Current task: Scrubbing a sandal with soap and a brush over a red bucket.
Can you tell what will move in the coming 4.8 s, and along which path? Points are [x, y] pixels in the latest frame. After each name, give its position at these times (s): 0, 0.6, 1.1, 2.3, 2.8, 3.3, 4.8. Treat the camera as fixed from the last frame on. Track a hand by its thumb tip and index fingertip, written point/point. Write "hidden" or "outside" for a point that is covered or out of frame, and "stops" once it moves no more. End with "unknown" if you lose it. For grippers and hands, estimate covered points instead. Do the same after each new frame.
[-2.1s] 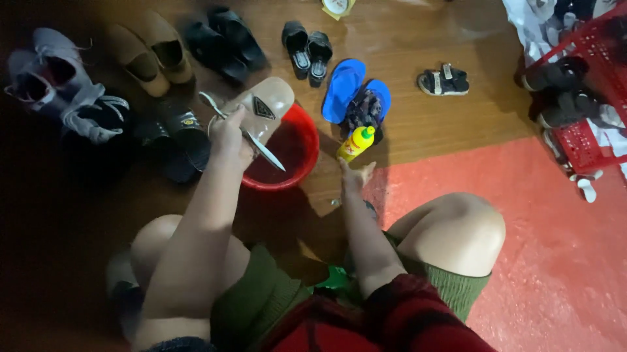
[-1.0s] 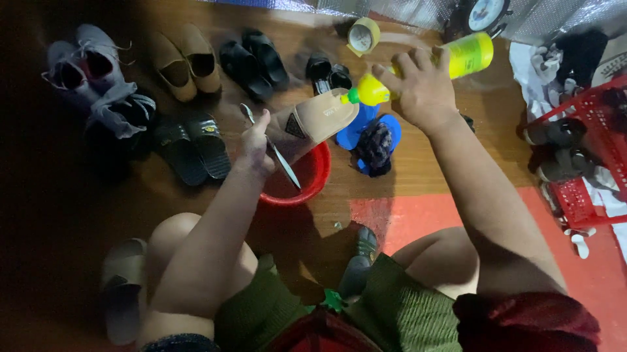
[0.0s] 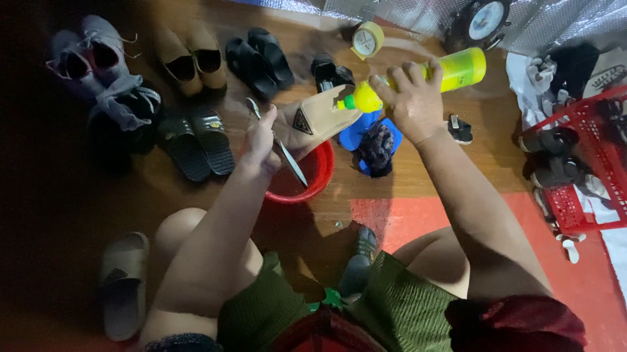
beige slide sandal: [313, 119] [303, 120] [296, 123] [302, 115] [296, 118] [293, 120] [287, 124]
white toothbrush: [279, 144] [268, 145] [262, 147] [268, 139] [350, 116] [337, 128] [322, 134]
yellow dish soap bottle: [419, 79] [376, 142] [352, 170] [340, 168] stops
left hand: [268, 107]/[277, 120] [266, 99]/[257, 112] [251, 107]/[255, 116] [264, 102]/[266, 119] [242, 101]/[273, 110] [240, 104]/[262, 114] [238, 87]/[239, 106]
right hand: [389, 94]/[374, 73] [362, 144]/[387, 129] [340, 170]/[361, 166] [277, 161]/[283, 137] [360, 137]/[357, 125] [348, 150]/[343, 141] [333, 146]/[328, 143]

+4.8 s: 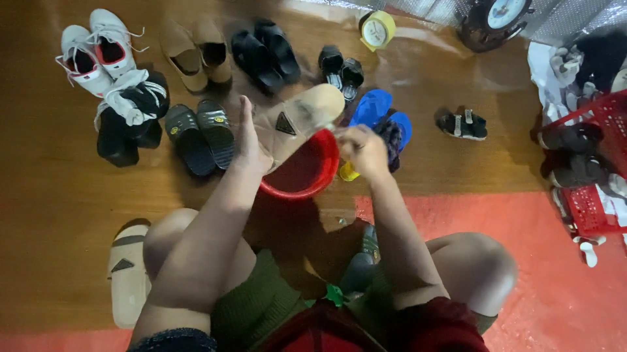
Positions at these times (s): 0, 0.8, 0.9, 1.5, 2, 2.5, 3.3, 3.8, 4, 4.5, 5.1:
white toothbrush: [333, 129] [328, 124] [345, 108] [322, 132] [316, 135] [324, 135] [318, 139] [320, 144] [348, 119] [338, 127] [314, 146]
left hand: [247, 81]/[250, 100] [233, 85]/[252, 100] [234, 87]/[254, 98] [236, 89]/[251, 101] [240, 82]/[246, 104] [243, 90]/[250, 110] [251, 86]/[254, 116] [255, 92]/[257, 119] [254, 98]/[261, 115] [259, 90]/[252, 112] [269, 103]/[261, 109]
right hand: [345, 142]/[340, 139] [342, 140]/[340, 135] [354, 132]/[352, 127] [335, 139]/[331, 137] [336, 149]/[333, 146] [338, 152]/[336, 145] [335, 149]/[329, 147] [331, 152]/[325, 147] [353, 135]/[351, 133] [347, 147]/[343, 144] [328, 161]/[321, 156]

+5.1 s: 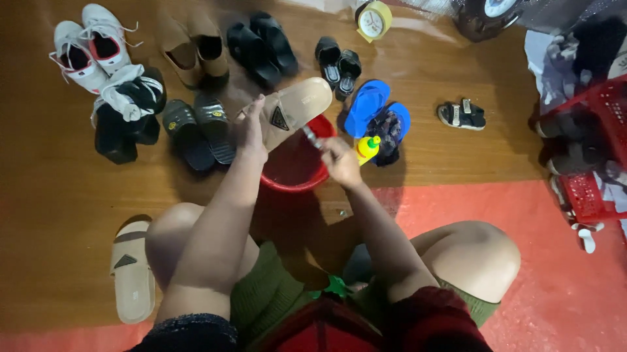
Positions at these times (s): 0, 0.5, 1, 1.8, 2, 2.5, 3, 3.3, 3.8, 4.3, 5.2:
white toothbrush: [312, 138] [320, 122] [316, 133] [311, 119] [338, 115] [342, 113] [306, 118] [315, 119] [329, 118] [326, 116] [313, 118]
left hand: [267, 94]/[259, 100] [271, 98]/[261, 107] [261, 97]/[245, 110] [286, 114]/[278, 117] [292, 123]/[287, 125] [297, 129]/[289, 129] [294, 125]/[285, 126] [294, 131]/[290, 128] [295, 135]/[287, 135] [298, 131]/[288, 128] [294, 132]/[285, 130]
right hand: [327, 152]/[320, 147] [327, 135]/[322, 132] [325, 151]/[322, 147] [325, 142]/[318, 127] [345, 141]/[338, 128] [347, 139]/[341, 124] [317, 151]/[312, 129] [324, 150]/[318, 131] [333, 145]/[327, 130] [332, 144]/[327, 122] [323, 150]/[317, 128]

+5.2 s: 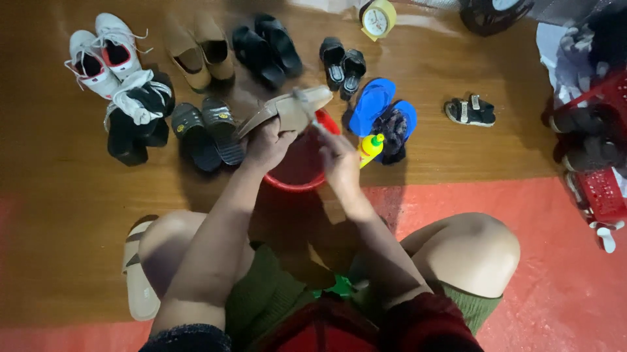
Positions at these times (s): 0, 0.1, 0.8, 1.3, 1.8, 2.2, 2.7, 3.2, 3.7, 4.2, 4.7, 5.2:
beige slide sandal: [285, 108] [280, 107] [285, 108] [286, 111] [279, 110] [285, 114] [314, 130] [309, 118] [306, 119] [304, 118] stops
white toothbrush: [312, 118] [290, 121] [304, 122] [343, 116] [340, 112] [357, 104] [335, 96] [331, 124] [339, 119] [329, 125] stops
left hand: [294, 133]/[284, 131] [290, 133]/[283, 130] [294, 135]/[287, 132] [296, 137]/[290, 134] [282, 130]/[277, 133] [267, 127]/[262, 124] [307, 144]/[292, 94] [308, 126]/[300, 110] [311, 123]/[308, 104] stops
right hand: [323, 150]/[316, 128] [308, 159]/[302, 136] [324, 145]/[317, 135] [342, 144]/[338, 134] [340, 135]/[338, 130] [338, 117]/[345, 113] [328, 128]/[328, 108] [342, 147]/[336, 121] [350, 145]/[344, 120] [342, 145]/[334, 123] stops

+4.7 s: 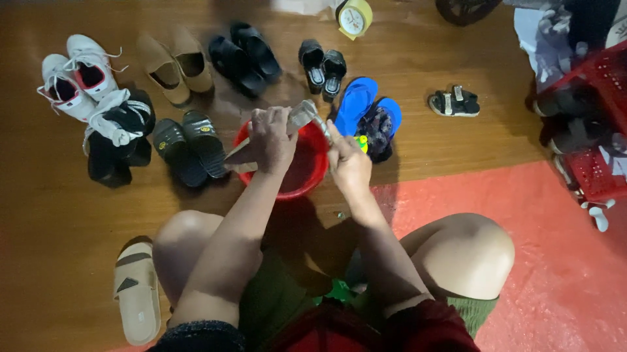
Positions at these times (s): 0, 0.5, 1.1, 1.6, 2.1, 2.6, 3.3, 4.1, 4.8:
beige slide sandal: [290, 125] [289, 120] [288, 124] [286, 123] [287, 120] [286, 117] [281, 115] [287, 114] [287, 115]
white toothbrush: [322, 127] [319, 129] [322, 129] [312, 127] [310, 124] [307, 116] [291, 116] [334, 118] [322, 123]
left hand: [296, 131]/[291, 113] [295, 128]/[289, 110] [286, 130]/[281, 114] [283, 127]/[280, 113] [280, 124]/[275, 114] [280, 118]/[267, 111] [275, 115]/[260, 111] [275, 112]/[259, 106] [279, 116]/[261, 109]
right hand: [334, 147]/[325, 125] [329, 149]/[322, 127] [328, 149]/[323, 131] [316, 154]/[312, 134] [313, 150]/[311, 133] [310, 147]/[313, 116] [299, 154]/[299, 121] [331, 138]/[336, 111] [323, 143]/[326, 117]

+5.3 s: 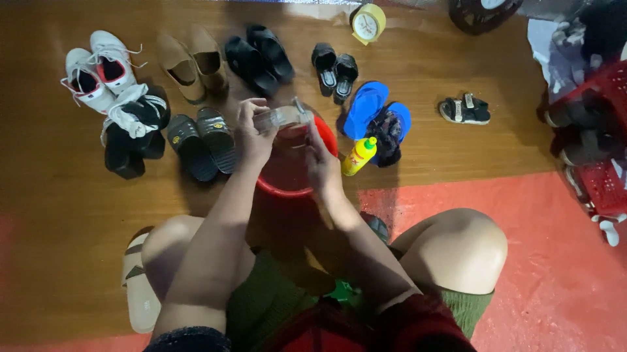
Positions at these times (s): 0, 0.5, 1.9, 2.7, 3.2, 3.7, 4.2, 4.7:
white toothbrush: [303, 117] [296, 120] [309, 119] [386, 151] [561, 350] [474, 266] [335, 130] [314, 125]
right hand: [307, 152]/[308, 122] [303, 153]/[303, 124] [310, 150]/[313, 121] [363, 181]/[387, 153] [556, 347]/[563, 340] unknown

